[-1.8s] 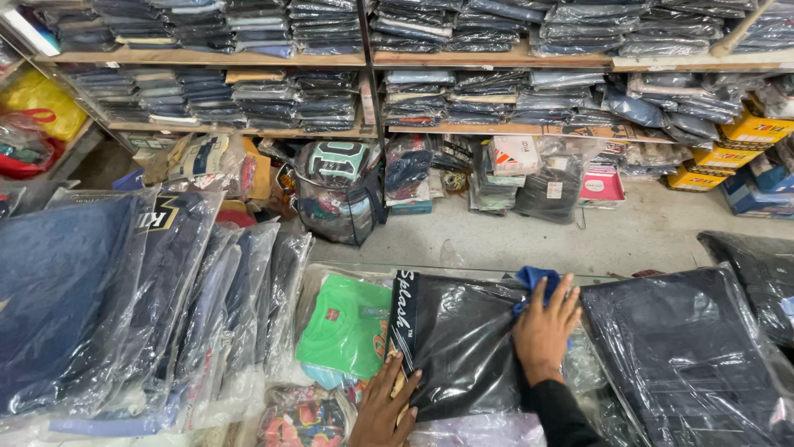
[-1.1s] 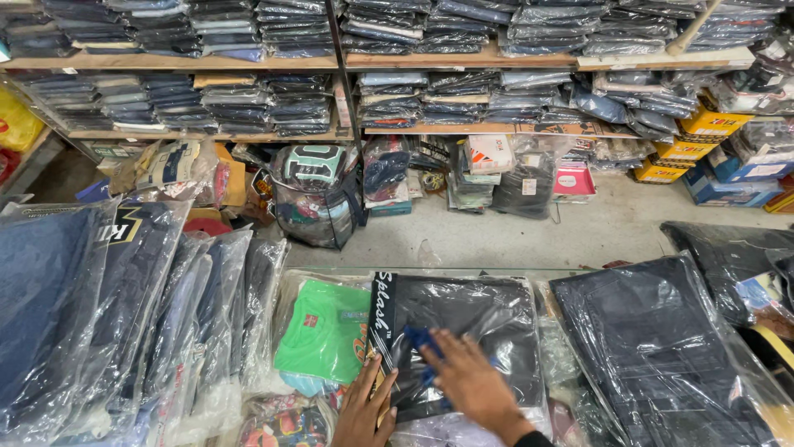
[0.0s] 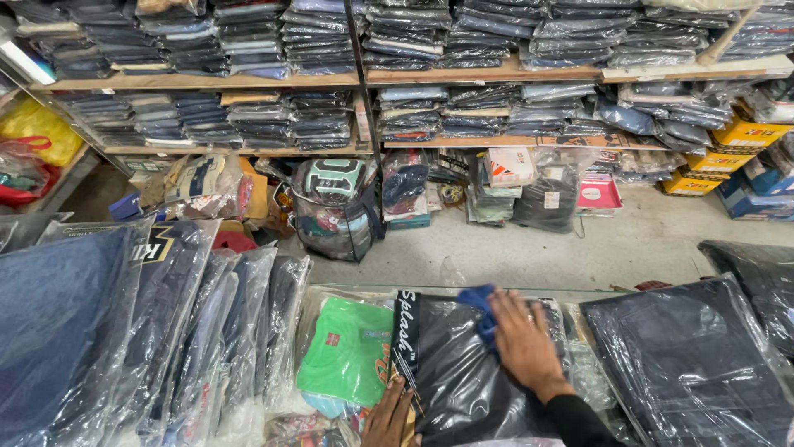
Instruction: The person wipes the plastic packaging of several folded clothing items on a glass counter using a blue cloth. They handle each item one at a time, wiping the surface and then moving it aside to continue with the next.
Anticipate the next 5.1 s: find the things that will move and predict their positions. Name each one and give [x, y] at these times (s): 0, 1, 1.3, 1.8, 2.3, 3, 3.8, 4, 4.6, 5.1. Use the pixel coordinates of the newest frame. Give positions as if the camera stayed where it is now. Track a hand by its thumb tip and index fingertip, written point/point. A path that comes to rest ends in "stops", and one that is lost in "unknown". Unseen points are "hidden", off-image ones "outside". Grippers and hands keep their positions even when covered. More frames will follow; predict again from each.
blue wiping cloth: [480, 307] [561, 355] [426, 387] [397, 362] [390, 338] [514, 290] [575, 377] [528, 337] [418, 366] [398, 334]
black jeans in Splash plastic bag: [474, 366] [472, 360] [480, 356] [480, 362] [477, 358] [475, 363] [506, 332] [457, 370] [457, 374] [453, 366]
left hand: [419, 429]/[406, 389] [407, 428]/[402, 387] [407, 427]/[404, 387] [407, 426]/[402, 392] [405, 425]/[402, 395] [401, 427]/[399, 404] [397, 355]/[404, 333] [377, 383]/[411, 363] [402, 446]/[409, 413] [406, 443]/[415, 413]
right hand: [486, 333]/[486, 298] [543, 395]/[552, 362] [445, 433]/[441, 393] [420, 384]/[415, 350] [418, 362]/[408, 335] [516, 333]/[504, 303] [555, 362]/[558, 352] [569, 370]/[537, 344] [434, 398]/[430, 366] [426, 354]/[416, 329]

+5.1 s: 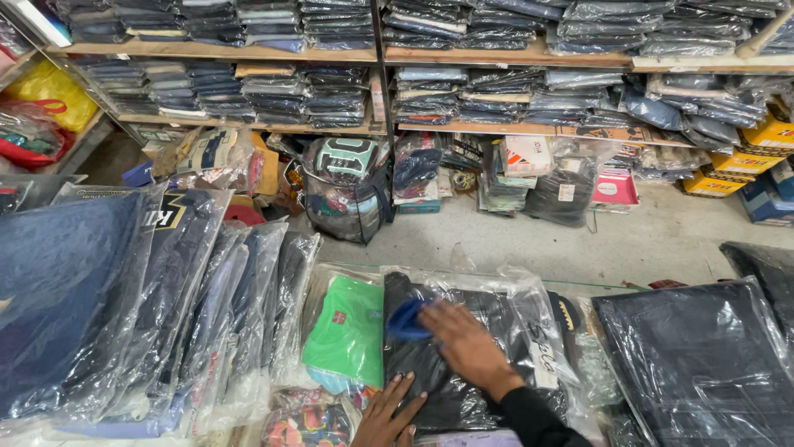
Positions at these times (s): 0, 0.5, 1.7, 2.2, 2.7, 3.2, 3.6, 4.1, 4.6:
blue wiping cloth: [411, 319] [487, 259] [415, 359] [489, 368] [551, 353] [454, 346] [554, 345] [440, 413] [542, 361]
black jeans in Splash plastic bag: [464, 355] [465, 351] [485, 347] [468, 338] [439, 332] [443, 306] [448, 294] stops
left hand: [412, 427]/[422, 399] [413, 429]/[425, 400] [425, 415]/[429, 389] [374, 349]/[383, 313] outside/[422, 444] outside/[448, 431] [442, 441]/[453, 409] [435, 443]/[441, 418] [430, 443]/[444, 411]
right hand: [438, 341]/[429, 315] [473, 303]/[476, 277] [444, 399]/[427, 364] [503, 412]/[495, 379] [559, 392]/[557, 370] [465, 412]/[449, 374] [530, 399]/[526, 368] [499, 420]/[486, 392] [518, 401]/[516, 375]

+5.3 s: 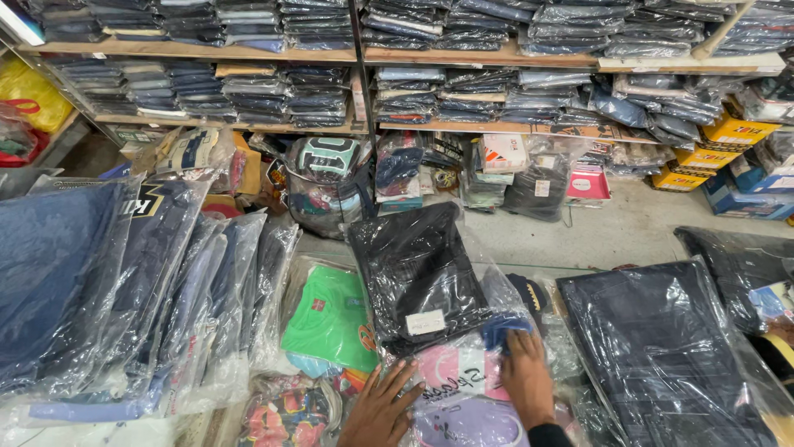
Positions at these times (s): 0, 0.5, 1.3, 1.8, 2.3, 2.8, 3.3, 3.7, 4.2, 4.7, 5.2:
blue wiping cloth: [502, 330] [454, 408] [517, 368] [508, 398] [446, 296] [397, 389] [388, 384] [459, 275] [489, 281] [517, 275] [486, 260]
black jeans in Splash plastic bag: [418, 279] [413, 285] [409, 313] [409, 339] [414, 319] [415, 308] [429, 313] [426, 313] [433, 315] [442, 327] [447, 321]
left hand: [408, 421]/[419, 388] [407, 434]/[414, 383] [356, 418]/[362, 416] [343, 384]/[333, 382] [337, 355]/[324, 360] [337, 349]/[335, 351] [345, 339]/[341, 341] [348, 340]/[342, 342] [366, 340]/[363, 335] stops
right hand: [486, 371]/[486, 341] [497, 393]/[490, 384] [506, 386]/[496, 373] [504, 364]/[507, 354] [452, 340]/[436, 319] [429, 399]/[403, 386] [446, 382]/[412, 369] [490, 323]/[465, 292] [501, 314]/[490, 283] [508, 309]/[491, 273] [473, 296]/[454, 263]

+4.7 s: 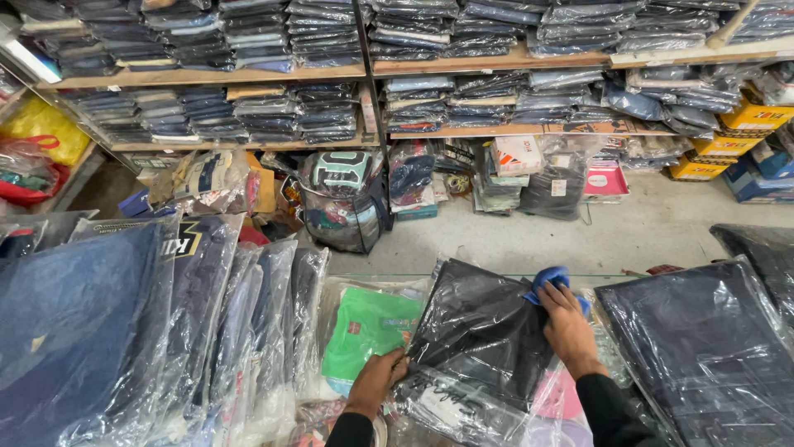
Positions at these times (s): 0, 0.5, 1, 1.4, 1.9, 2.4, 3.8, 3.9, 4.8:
blue wiping cloth: [552, 284] [519, 270] [489, 256] [559, 268] [619, 289] [504, 326] [584, 325] [574, 336] outside
black jeans in Splash plastic bag: [479, 341] [483, 335] [485, 328] [480, 335] [487, 266] [458, 315] [457, 351] [457, 347] [720, 353]
left hand: [406, 362]/[404, 353] [406, 359]/[404, 354] [409, 357]/[406, 354] [410, 353]/[405, 363] [456, 286]/[447, 290] [461, 420]/[462, 413] [390, 411]/[384, 408] [376, 385]/[367, 372] [658, 306]/[646, 263]
right hand: [545, 319]/[524, 283] [507, 308]/[486, 275] [488, 300]/[464, 270] [562, 314]/[540, 283] [648, 315]/[635, 285] [508, 360]/[503, 323] [556, 343]/[565, 328] [547, 349]/[561, 334] [774, 443]/[759, 443]

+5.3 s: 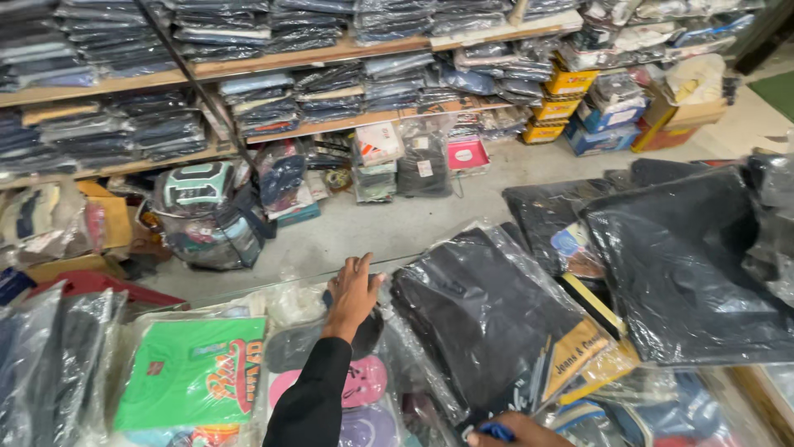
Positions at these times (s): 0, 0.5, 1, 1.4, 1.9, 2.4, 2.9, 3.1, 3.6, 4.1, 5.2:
blue wiping cloth: [496, 431] [362, 327] [343, 333] [287, 355] [371, 336] [205, 433] [188, 406] [284, 280] [305, 271] [364, 326] [196, 360]
blue jeans in clear plastic bag: outside outside outside [35, 409] [198, 393] [251, 381] [254, 370] [239, 382] [241, 380] [243, 374] [264, 371]
left hand: [381, 277]/[369, 254] [72, 301]/[41, 281] outside [175, 437]/[181, 401] [214, 425]/[215, 394] [193, 423]/[173, 400] [201, 417]/[183, 396] [204, 413]/[190, 393] [202, 412]/[197, 393] [194, 410]/[193, 397] [203, 413]/[197, 400]
right hand: [473, 420]/[483, 423] [358, 350]/[363, 333] [333, 360]/[336, 342] [292, 334]/[282, 330] [373, 340]/[376, 306] [254, 440]/[226, 412] [230, 412]/[213, 381] [276, 311]/[285, 281] [287, 306]/[296, 275] [340, 363]/[350, 339] [236, 393]/[228, 361]

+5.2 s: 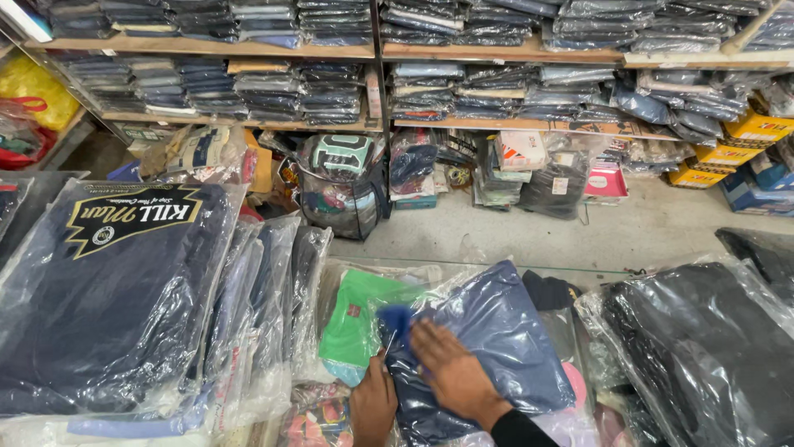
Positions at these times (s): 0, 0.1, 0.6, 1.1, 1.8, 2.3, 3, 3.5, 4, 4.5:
blue wiping cloth: [397, 323] [392, 369] [548, 323] [593, 288] [409, 380] [434, 313] [421, 289] [424, 346] [468, 314] [447, 360]
blue jeans in clear plastic bag: [479, 350] [478, 353] [474, 366] [510, 310] [489, 346] [502, 337] [504, 338] [498, 334] [493, 316] [488, 310]
left hand: [386, 372]/[381, 359] [385, 370]/[379, 360] [400, 355]/[368, 346] [406, 369]/[441, 347] [406, 434]/[416, 413] [424, 424]/[423, 380] [423, 418]/[421, 383] [418, 417]/[414, 383] [405, 380]/[411, 344] [405, 383]/[403, 347]
right hand: [431, 363]/[426, 332] [431, 380]/[419, 350] [533, 338]/[543, 333] [607, 319]/[596, 305] [441, 405]/[435, 374] [452, 351]/[451, 322] [442, 315]/[432, 298] [455, 388]/[439, 359] [486, 359]/[476, 331] [469, 393]/[466, 359]

